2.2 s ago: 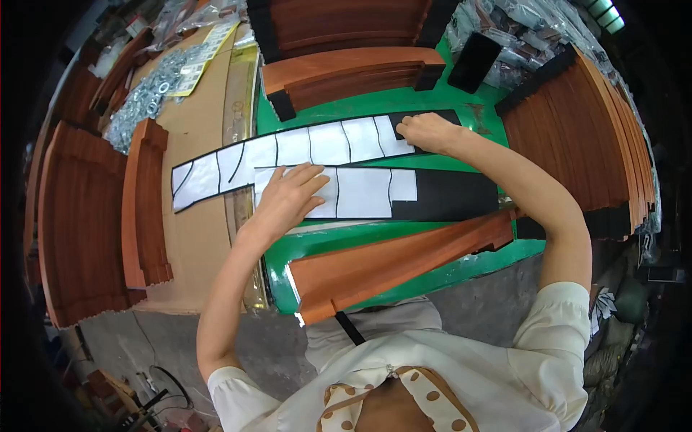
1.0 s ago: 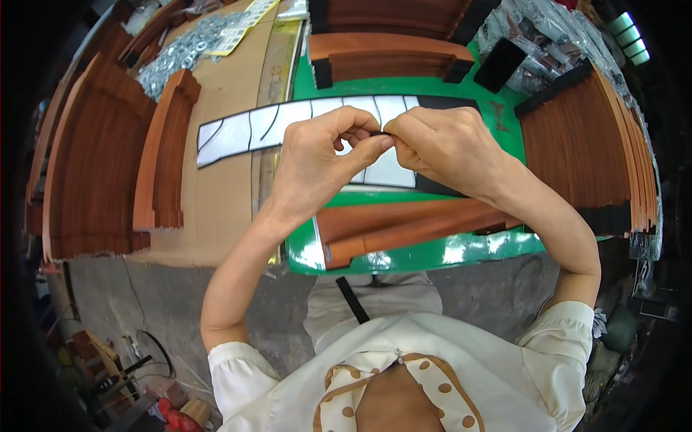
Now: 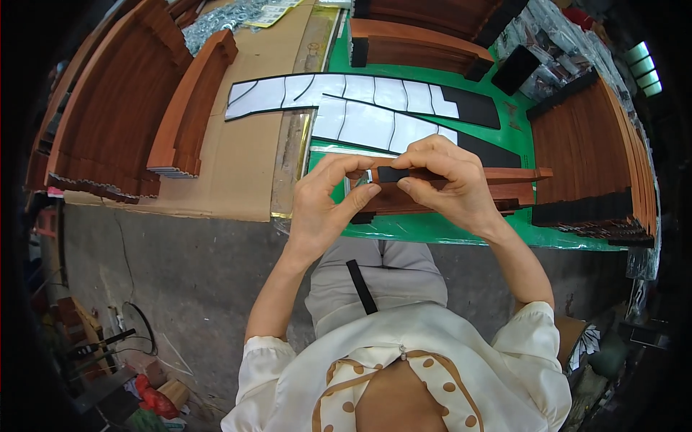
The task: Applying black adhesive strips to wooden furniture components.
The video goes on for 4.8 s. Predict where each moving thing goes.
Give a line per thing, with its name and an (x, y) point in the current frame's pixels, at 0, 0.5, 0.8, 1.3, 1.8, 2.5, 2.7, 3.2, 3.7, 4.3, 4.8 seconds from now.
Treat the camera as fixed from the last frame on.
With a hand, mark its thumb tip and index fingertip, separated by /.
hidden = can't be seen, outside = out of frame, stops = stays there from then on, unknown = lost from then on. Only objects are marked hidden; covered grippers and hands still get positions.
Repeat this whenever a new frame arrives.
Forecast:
wood-grain furniture leg: (460, 175) (458, 174) (458, 175) (460, 177) (480, 173) (468, 181) (468, 181) (468, 181) (468, 181) (468, 181) (476, 182)
black adhesive strip: (394, 174) (388, 176) (386, 176) (388, 177) (387, 176) (385, 177) (385, 177) (385, 177) (385, 177) (385, 177) (372, 177)
black adhesive strip: hidden hidden hidden hidden hidden (444, 165) (442, 166) (464, 109) (513, 143) (518, 227) (550, 195)
left hand: (378, 191)/(368, 164) (376, 190)/(366, 167) (376, 191)/(367, 168) (373, 190)/(373, 168) (360, 199)/(366, 172) (396, 167)/(413, 164) (394, 169)/(410, 166) (390, 164)/(409, 159) (479, 154)/(497, 133) (497, 241)/(515, 220) (460, 186)/(478, 171)
right hand: (404, 185)/(397, 163) (402, 187)/(393, 166) (400, 188)/(392, 166) (404, 190)/(399, 169) (452, 170)/(447, 142) (453, 163)/(436, 159) (447, 163)/(432, 159) (468, 113)/(473, 109) (520, 149)/(514, 148) (515, 235)/(526, 223) (547, 204)/(552, 191)

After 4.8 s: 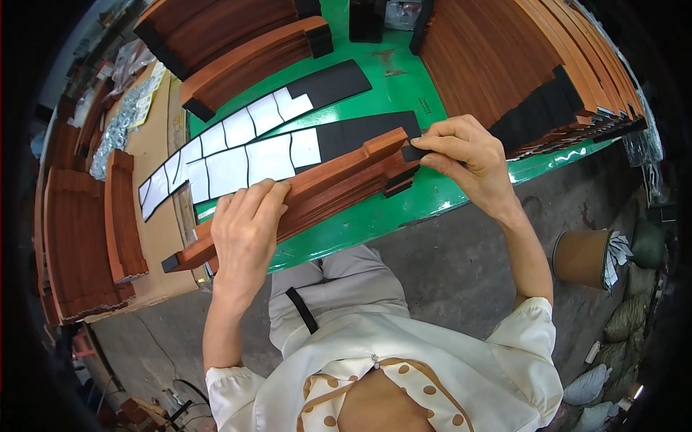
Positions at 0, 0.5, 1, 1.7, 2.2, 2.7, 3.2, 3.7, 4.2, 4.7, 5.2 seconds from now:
wood-grain furniture leg: (303, 191) (284, 201) (282, 201) (282, 201) (281, 200) (283, 199) (286, 200) (283, 202) (289, 193) (269, 203) (282, 204)
black adhesive strip: (171, 264) (171, 261) (172, 260) (171, 259) (171, 260) (172, 258) (173, 258) (170, 260) (179, 249) hidden hidden
black adhesive strip: (413, 151) (379, 141) (375, 144) (375, 144) (375, 145) (382, 141) (384, 140) (393, 132) (400, 126) hidden hidden
left hand: (282, 208)/(284, 185) (366, 163)/(358, 145) (366, 162)/(359, 147) (366, 162)/(358, 143) (367, 159)/(357, 145) (367, 157)/(357, 145) (366, 157)/(358, 146) (381, 161)/(385, 146) (298, 261)/(299, 257) (201, 268)/(194, 255) (220, 264)/(203, 245)
right hand: (425, 161)/(419, 141) (393, 148)/(384, 134) (389, 150)/(378, 135) (387, 149)/(379, 137) (388, 149)/(379, 136) (404, 142)/(394, 120) (405, 141)/(399, 129) (403, 129)/(390, 121) (413, 111)/(403, 109) (445, 132)/(438, 115) (446, 142)/(439, 128)

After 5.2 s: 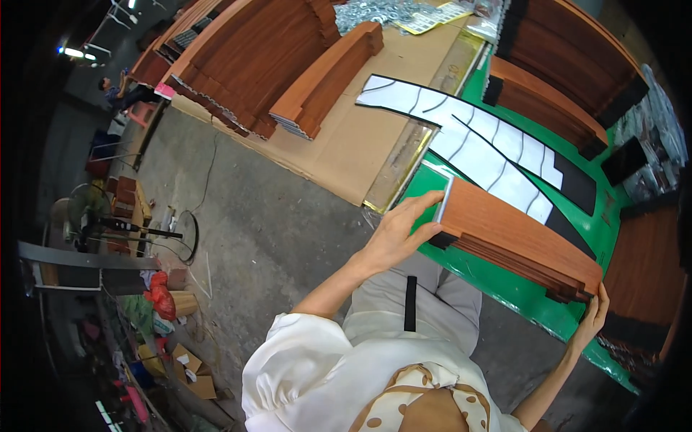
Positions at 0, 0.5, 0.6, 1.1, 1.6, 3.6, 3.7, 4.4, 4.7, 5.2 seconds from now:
wood-grain furniture leg: (319, 67) (327, 63) (324, 61) (511, 147) (545, 243) stops
black adhesive strip: hidden hidden hidden hidden hidden (537, 175) (534, 183) (498, 210) (494, 212) (490, 213)
left hand: (433, 223)/(437, 195) (303, 114)/(285, 93) (293, 96)/(283, 90) (403, 141)/(425, 142) (471, 229)/(475, 203) (529, 177)/(532, 163) (524, 184)/(529, 172) (472, 221)/(482, 193) (476, 220)/(483, 198) (474, 220)/(483, 200)
right hand: (597, 297)/(600, 284) (612, 299)/(617, 287) (612, 297)/(613, 287) (552, 244)/(568, 221) (550, 257)/(560, 233) (554, 193)/(564, 188) (551, 202)/(561, 191) (504, 223)/(506, 202) (501, 226)/(502, 204) (499, 226)/(499, 205)

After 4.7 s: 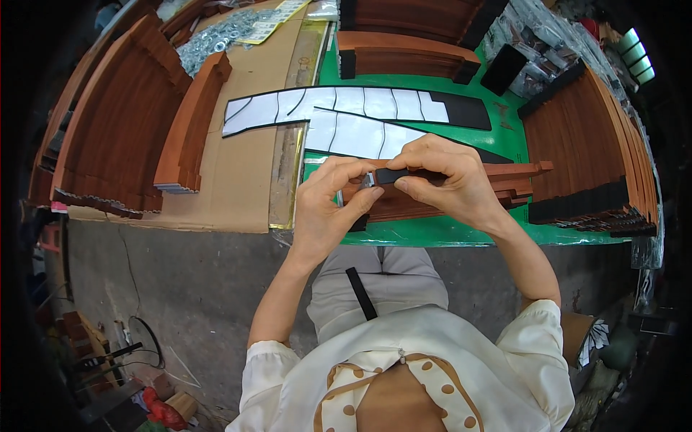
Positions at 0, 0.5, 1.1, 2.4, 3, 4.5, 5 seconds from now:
wood-grain furniture leg: (454, 175) (454, 176) (464, 174) (454, 179) (473, 178) stops
black adhesive strip: (390, 175) (387, 178) (393, 175) (376, 185) (387, 179) stops
black adhesive strip: hidden hidden hidden (455, 157) (429, 186) (461, 115) (524, 143)
left hand: (376, 191)/(373, 168) (375, 192)/(374, 170) (374, 193)/(378, 171) (349, 218)/(384, 191) (368, 175)/(385, 164) (368, 166)/(387, 156) (493, 168)/(514, 141)
right hand: (403, 185)/(393, 165) (401, 186)/(391, 167) (406, 189)/(402, 162) (482, 104)/(473, 95) (453, 168)/(437, 172) (470, 109)/(470, 111) (548, 141)/(536, 145)

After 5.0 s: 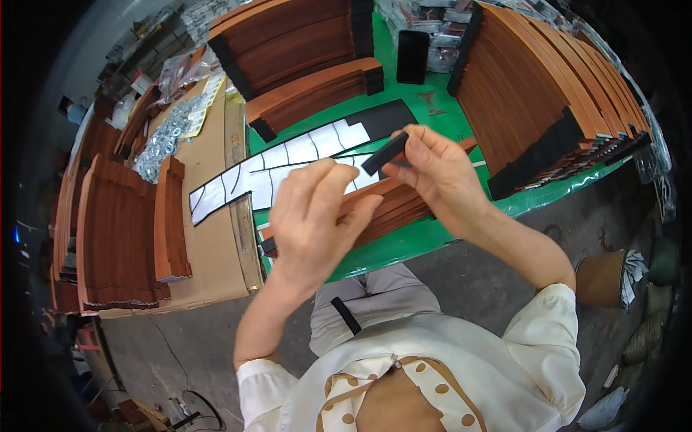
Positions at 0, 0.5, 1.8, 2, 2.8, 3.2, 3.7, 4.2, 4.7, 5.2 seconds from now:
wood-grain furniture leg: (376, 197) (376, 197) (364, 203) (365, 202) (366, 205) (365, 205) (368, 206) (358, 205) (362, 197) (361, 211)
black adhesive strip: (268, 247) (268, 247) (269, 244) (269, 244) (275, 241) (271, 242) (277, 240) (265, 245) (281, 262) hidden
black adhesive strip: (385, 153) (428, 201) (450, 146) (450, 147) (450, 148) (452, 146) (451, 148) (457, 147) (469, 161) hidden
left hand: (361, 195)/(348, 170) (413, 217)/(417, 204) (443, 161)/(435, 150) (444, 161)/(435, 148) (445, 160)/(438, 147) (444, 158)/(436, 149) (448, 159)/(450, 148) (442, 187)/(447, 159) (257, 263)/(261, 252) (261, 262)/(253, 247)
right hand: (408, 136)/(400, 148) (462, 208)/(463, 183) (464, 151)/(457, 139) (464, 151)/(457, 139) (463, 153)/(455, 141) (468, 143)/(459, 127) (458, 141)/(457, 136) (481, 132)/(467, 127) (485, 141)/(475, 135) (481, 166)/(472, 158)

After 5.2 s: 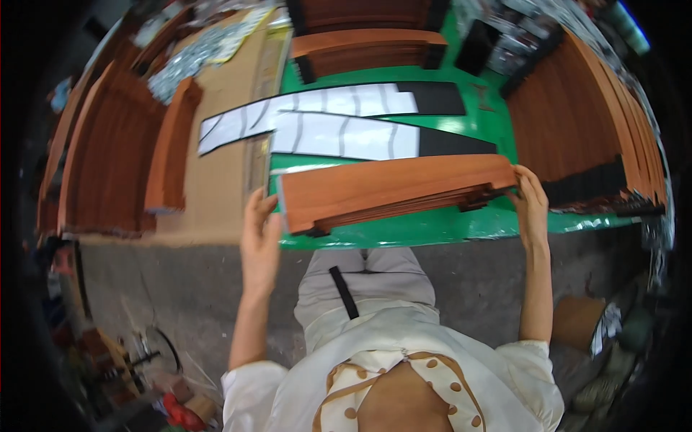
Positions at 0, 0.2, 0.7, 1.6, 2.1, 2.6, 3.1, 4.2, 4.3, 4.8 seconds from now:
wood-grain furniture leg: (395, 184) (400, 191) (402, 208) (406, 245) (392, 236) (389, 236) (384, 235) (366, 252) (361, 263) (371, 171)
stack of wood-grain furniture legs: (395, 203) (400, 200) (400, 215) (400, 219) (385, 205) (383, 205) (383, 204) (364, 238) (360, 248) (372, 173)
left hand: (275, 212)/(266, 193) (261, 189)/(288, 194) (268, 189)/(296, 206) (255, 196)/(283, 183) (269, 197)/(267, 177) (253, 200)/(274, 175) (267, 188)/(282, 169) (250, 211)/(276, 214) (249, 223)/(275, 225) (237, 158)/(267, 169)
right hand: (523, 176)/(514, 165) (514, 158)/(489, 168) (502, 160)/(476, 182) (508, 190)/(484, 181) (483, 196)/(477, 165) (494, 188)/(476, 164) (500, 190)/(486, 168) (484, 186)/(457, 200) (490, 210)/(458, 211) (515, 136)/(481, 138)

